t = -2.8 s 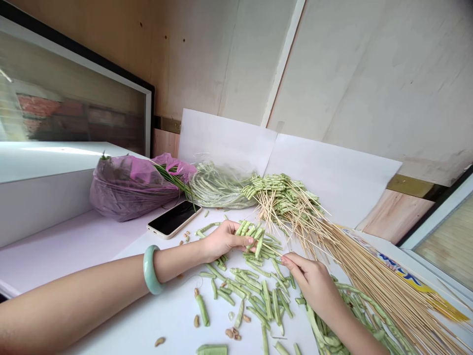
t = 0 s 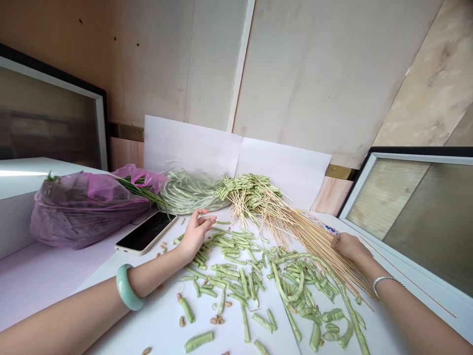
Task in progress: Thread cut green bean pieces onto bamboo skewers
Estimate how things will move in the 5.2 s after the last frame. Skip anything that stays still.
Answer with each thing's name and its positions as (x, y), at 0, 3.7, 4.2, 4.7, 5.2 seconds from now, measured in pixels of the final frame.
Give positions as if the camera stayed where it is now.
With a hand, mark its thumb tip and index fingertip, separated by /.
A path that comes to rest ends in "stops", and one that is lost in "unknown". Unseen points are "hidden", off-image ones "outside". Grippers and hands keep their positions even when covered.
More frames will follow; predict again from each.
bamboo skewer: hidden (271, 212) (274, 213) (287, 230) (285, 253)
cut green bean piece: hidden (226, 231) (225, 229) (234, 236) (235, 237)
left hand: (216, 218)/(208, 213) (223, 240)/(228, 235) (232, 232)/(228, 230) (242, 241)/(234, 237) (245, 246)/(236, 240)
right hand: (330, 236)/(332, 236) (283, 183)/(287, 174) (283, 201)/(278, 191) (272, 215)/(259, 226) (248, 242)/(244, 248)

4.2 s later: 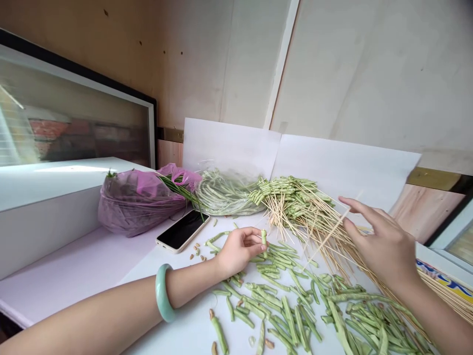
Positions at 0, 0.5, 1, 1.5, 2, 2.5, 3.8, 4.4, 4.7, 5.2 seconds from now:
bamboo skewer: (333, 231) (368, 264) (363, 298) (361, 304) (357, 301) (358, 268) (359, 257) (352, 276) (348, 293) (336, 306)
cut green bean piece: (264, 241) (276, 253) (279, 254) (281, 262) (284, 270) (275, 258) (316, 252) (304, 262) (298, 267) (290, 264)
left hand: (274, 247)/(267, 242) (289, 263)/(276, 253) (293, 271)/(279, 259) (290, 274)/(280, 268) (290, 282)/(284, 277) (288, 272)/(275, 263) (278, 261)/(274, 261) (282, 254)/(274, 255) (283, 255)/(272, 254) (281, 252)/(277, 251)
right hand: (348, 215)/(339, 200) (337, 236)/(315, 248) (297, 266)/(291, 273) (294, 274)/(309, 281) (292, 279)/(304, 288) (305, 263)/(302, 265) (332, 248)/(325, 255) (318, 266)/(312, 269) (311, 277)/(304, 278) (306, 279)/(298, 283)

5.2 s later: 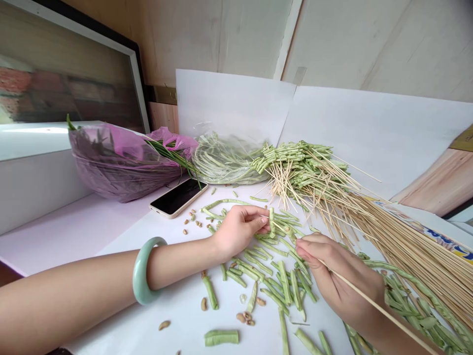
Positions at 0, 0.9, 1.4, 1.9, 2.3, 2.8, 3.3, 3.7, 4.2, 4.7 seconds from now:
bamboo skewer: (341, 278) (360, 272) (369, 252) (370, 257) (358, 264) (349, 278) (335, 283) (352, 271) (358, 276) (359, 275)
cut green bean piece: (290, 233) (294, 230) (302, 226) (304, 227) (296, 230) (292, 237) (288, 234) (295, 229) (294, 229) (296, 234)
cut green bean piece: (272, 223) (290, 227) (299, 224) (299, 226) (291, 229) (288, 234) (284, 231) (291, 226) (291, 228) (291, 232)
cut green bean piece: hidden hidden hidden (263, 210) (266, 217) (269, 222) (281, 228) (288, 225) (287, 227) (286, 232)
left hand: (281, 220)/(276, 219) (271, 241)/(287, 225) (254, 224)/(268, 224) (265, 215)/(263, 215) (278, 225)/(268, 217) (286, 228)/(274, 221) (289, 242)/(285, 220) (260, 225)/(268, 213) (250, 234)/(255, 235) (264, 220)/(263, 212)
right hand: (307, 249)/(297, 252) (309, 238)/(299, 240) (316, 230)/(309, 234) (317, 236)/(311, 235) (314, 243)/(305, 241) (309, 248)/(297, 250) (302, 247)/(289, 247) (308, 240)/(300, 240) (307, 240)/(299, 241) (314, 249)/(305, 246)

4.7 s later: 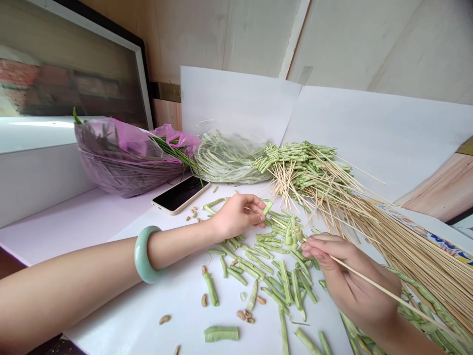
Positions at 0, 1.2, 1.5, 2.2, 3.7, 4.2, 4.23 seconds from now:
bamboo skewer: (362, 276) (360, 272) (358, 271) (363, 274) (368, 267) (364, 263) (364, 263)
cut green bean piece: (267, 209) (272, 213) (272, 215) (284, 228) stops
left hand: (266, 219)/(265, 212) (278, 225)/(269, 216) (279, 224)/(271, 217) (287, 242)/(282, 232) (283, 225)/(269, 219) (290, 230)/(271, 221) (290, 230)/(271, 221)

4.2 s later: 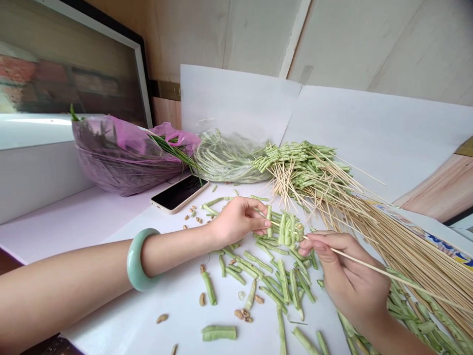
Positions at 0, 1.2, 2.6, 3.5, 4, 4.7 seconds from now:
bamboo skewer: (362, 263) (368, 243) (376, 212) (371, 211) (367, 210) (361, 201)
left hand: (288, 229)/(270, 221) (289, 246)/(272, 229) (264, 245)/(269, 246) (263, 244)/(266, 248) stops
right hand: (316, 243)/(310, 243) (314, 233)/(309, 239) (316, 224)/(309, 235) (308, 230)/(302, 240) (307, 228)/(301, 238) (295, 228)/(295, 244)

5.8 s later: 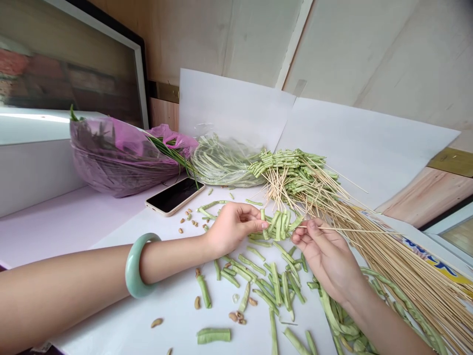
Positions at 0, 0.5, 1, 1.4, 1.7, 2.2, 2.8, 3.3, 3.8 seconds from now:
bamboo skewer: (336, 230) (353, 238) (352, 237) (356, 241) (346, 235) (326, 210) (302, 218) outside (345, 182)
cut green bean piece: (296, 224) (291, 231) (289, 231) (286, 235) (285, 224) (265, 201) (259, 201) hidden hidden
cut green bean piece: (288, 223) (284, 230) (282, 230) (280, 234) (279, 223) (260, 200) (254, 199) hidden hidden
cut green bean piece: (284, 225) (280, 229) (278, 229) (276, 233) (275, 224) (257, 200) (250, 198) hidden hidden
cut green bean piece: (279, 227) (275, 228) (273, 228) (271, 232) (270, 223) (253, 199) (247, 197) hidden hidden
cut green bean piece: (273, 224) (269, 229) (268, 228) (266, 233) (265, 222) (249, 198) (244, 195) hidden hidden
cut green bean piece: (264, 224) (262, 225) (261, 227) (262, 233) (261, 222) (246, 195) (241, 193) hidden hidden
left hand: (280, 229)/(264, 229) (276, 232)/(262, 232) (276, 232)/(264, 230) (274, 233)/(263, 235) (271, 222)/(261, 223) (254, 194)/(247, 200) (251, 189)/(242, 198) (241, 185)/(239, 189) (247, 191)/(243, 193)
right hand: (305, 221)/(306, 226) (302, 228)/(307, 241) (301, 229)/(300, 232) (299, 235)/(300, 240) (308, 226)/(302, 227) (344, 214)/(340, 213) (341, 232)/(332, 238) (436, 192)/(410, 185) (362, 198)/(362, 205)

